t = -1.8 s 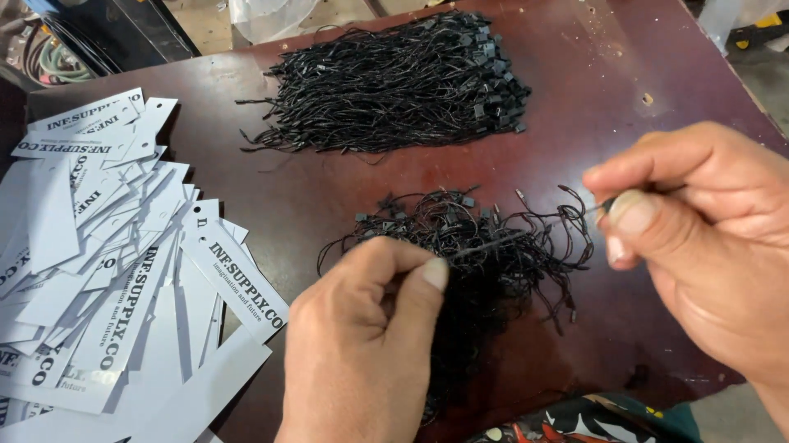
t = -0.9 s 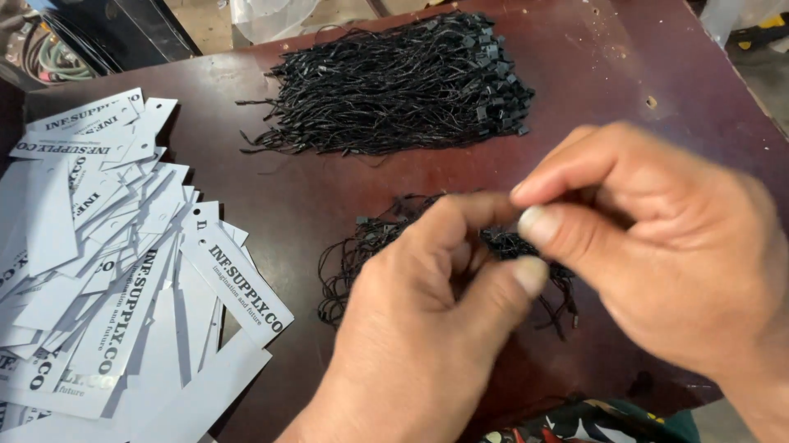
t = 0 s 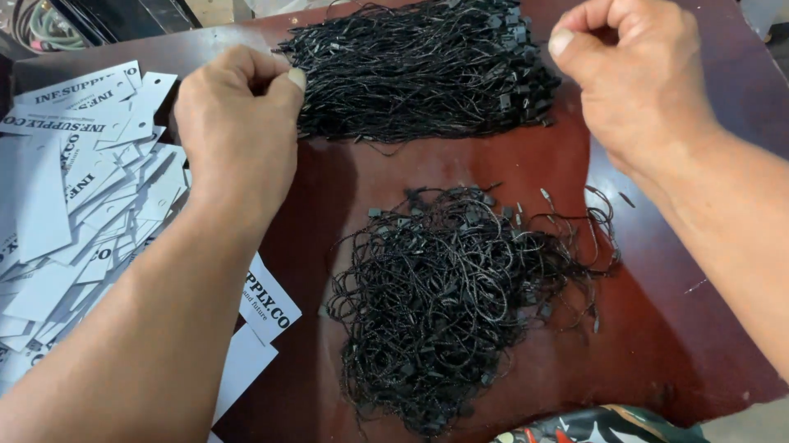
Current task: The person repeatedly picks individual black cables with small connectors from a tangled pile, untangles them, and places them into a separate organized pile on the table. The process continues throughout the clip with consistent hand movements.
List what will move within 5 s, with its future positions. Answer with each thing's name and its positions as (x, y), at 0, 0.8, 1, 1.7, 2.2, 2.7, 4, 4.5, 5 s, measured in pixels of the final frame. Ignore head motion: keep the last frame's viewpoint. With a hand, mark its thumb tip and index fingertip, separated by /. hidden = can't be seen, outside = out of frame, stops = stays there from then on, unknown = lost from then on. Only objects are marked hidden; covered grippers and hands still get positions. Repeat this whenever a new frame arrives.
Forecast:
black cord with small connector: hidden hidden hidden hidden (510, 307) (591, 283) (592, 256) (597, 202) (521, 82)
left hand: (289, 75)/(294, 90) (294, 78)/(297, 88) (285, 69)/(278, 70) (439, 327)/(421, 299) (434, 302)/(432, 303) (588, 312)/(592, 282) (518, 285)/(489, 228) (483, 267)/(495, 280) (346, 157)/(353, 186)
right hand: (563, 46)/(557, 49) (532, 49)/(529, 48) (577, 47)/(572, 32) (523, 312)/(523, 290) (544, 295)/(548, 299) (616, 283)/(602, 272) (657, 227)/(684, 194) (719, 139)/(727, 119) outside

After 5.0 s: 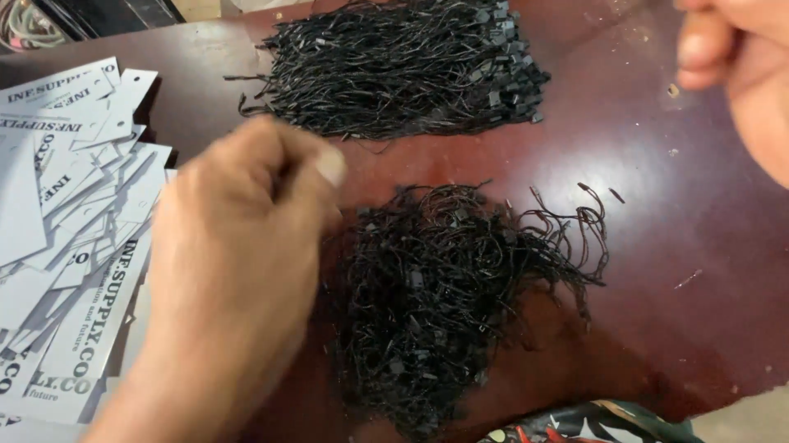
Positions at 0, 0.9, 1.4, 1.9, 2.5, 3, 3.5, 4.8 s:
black cord with small connector: (505, 84) (404, 9) (399, 18) (396, 24) hidden hidden hidden hidden
black cord with small connector: hidden hidden hidden hidden hidden hidden (519, 283) (527, 307)
left hand: (329, 161)/(336, 191) (271, 33)/(270, 57) (281, 44)/(280, 66) (281, 44)/(281, 65) (261, 62)/(260, 43) (433, 261)/(434, 247) (405, 300)/(423, 272) (539, 336)/(511, 223)
right hand: outside outside outside (495, 7)/(502, 0) (586, 20)/outside (527, 283)/(524, 267) (547, 266)/(550, 259) (549, 314)/(543, 306)

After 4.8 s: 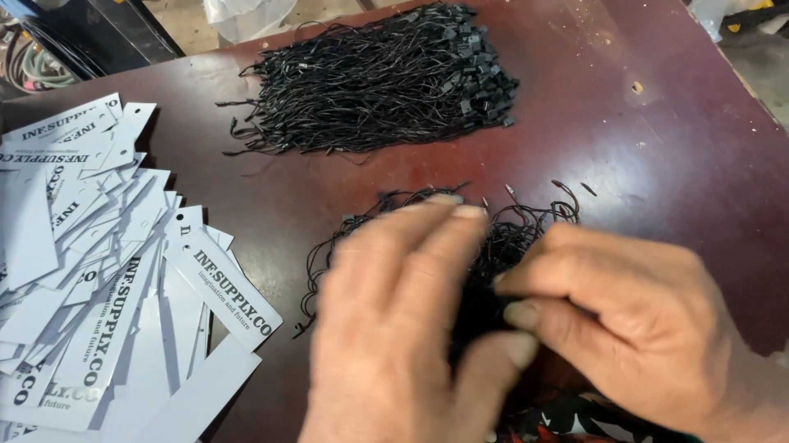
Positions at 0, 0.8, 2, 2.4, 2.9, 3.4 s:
black cord with small connector: (497, 299) (536, 271) (529, 281) (548, 263) (538, 253) (554, 224)
left hand: (509, 325)/(474, 220) (513, 304)/(516, 283) (536, 306)/(536, 255) (535, 328)/(502, 227) (463, 299)/(474, 301) (423, 288)/(419, 309)
right hand: (515, 303)/(514, 298) (558, 266)/(552, 247) (537, 281)/(529, 275) (595, 251)/(591, 220) (606, 216)/(623, 192) (691, 151)/(691, 138)

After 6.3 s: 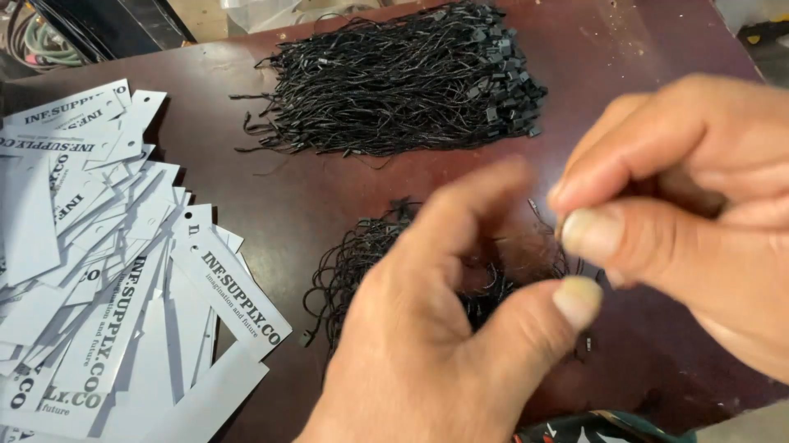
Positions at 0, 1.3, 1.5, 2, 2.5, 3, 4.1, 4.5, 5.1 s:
black cord with small connector: hidden (417, 79) (413, 32) (401, 32) (398, 34) (357, 36) (413, 46) (402, 62) hidden
left hand: (570, 286)/(520, 198) (274, 99)/(270, 145) (269, 55)/(274, 84) (274, 66)/(281, 88) (269, 74)/(279, 91) (342, 29)/(341, 44) (285, 67)/(289, 83) (279, 84)/(290, 91) (250, 103)/(255, 73)

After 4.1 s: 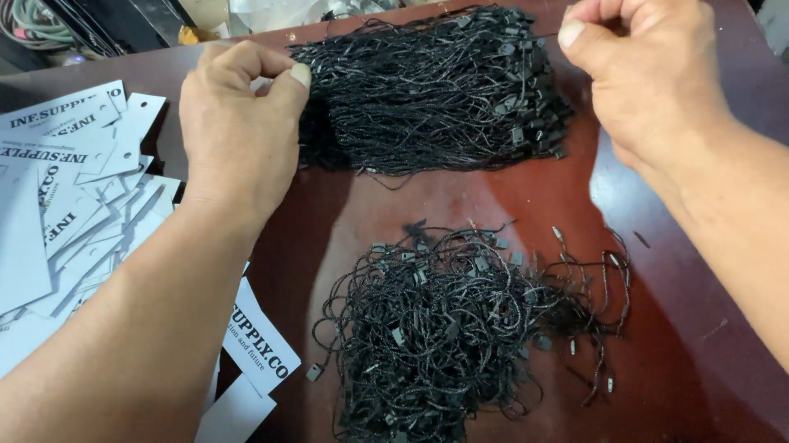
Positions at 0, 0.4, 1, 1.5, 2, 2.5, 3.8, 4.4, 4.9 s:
black cord with small connector: (434, 53) (420, 68) hidden hidden hidden hidden hidden hidden hidden
black cord with small connector: hidden hidden hidden hidden (545, 346) (562, 335) (610, 391) (578, 385) (560, 424)
left hand: (295, 73)/(299, 90) (287, 89)/(298, 96) (258, 116)/(263, 82) (435, 354)/(437, 334) (426, 347)/(433, 327) (434, 350)/(437, 331) (625, 438)/(629, 358) (564, 405)/(579, 367) (544, 422)/(559, 388)
right hand: (565, 35)/(568, 37) (539, 53)/(539, 50) (674, 185)/(678, 150) (596, 341)/(586, 325) (559, 361)/(559, 349) (600, 342)/(597, 338) (622, 391)/(621, 385) (602, 392)/(612, 401) outside

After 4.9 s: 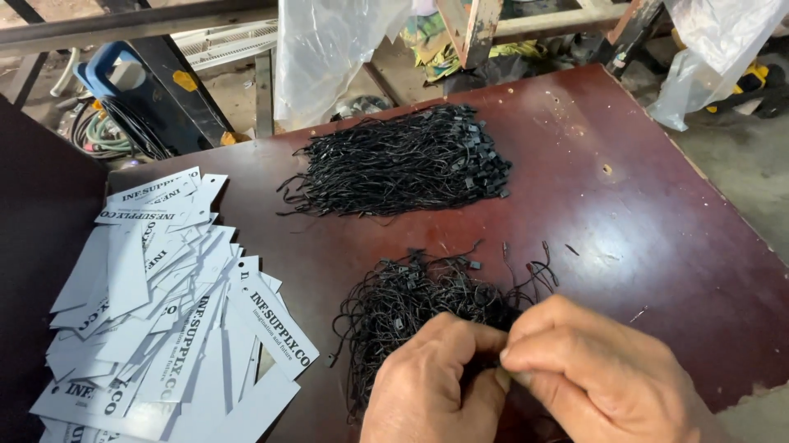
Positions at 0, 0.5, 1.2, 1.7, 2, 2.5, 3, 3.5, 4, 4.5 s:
black cord with small connector: (501, 362) (519, 350) (534, 298) (585, 250) (552, 279) (487, 284) (540, 221) (547, 269) (485, 272) (412, 200)
left hand: (498, 374)/(506, 348) (507, 376)/(498, 379) (565, 330)/(548, 279) (453, 333)/(464, 298) (529, 341)/(497, 284) (516, 337)/(474, 242) (437, 324)/(444, 317) (514, 294)/(487, 228) (439, 273)/(455, 271) (300, 193)/(293, 182)
right hand: (509, 360)/(514, 370) (532, 339)/(530, 328) (596, 246)/(592, 237) (705, 207)/(679, 220) (627, 229)/(633, 217) (519, 251)/(512, 261) unknown

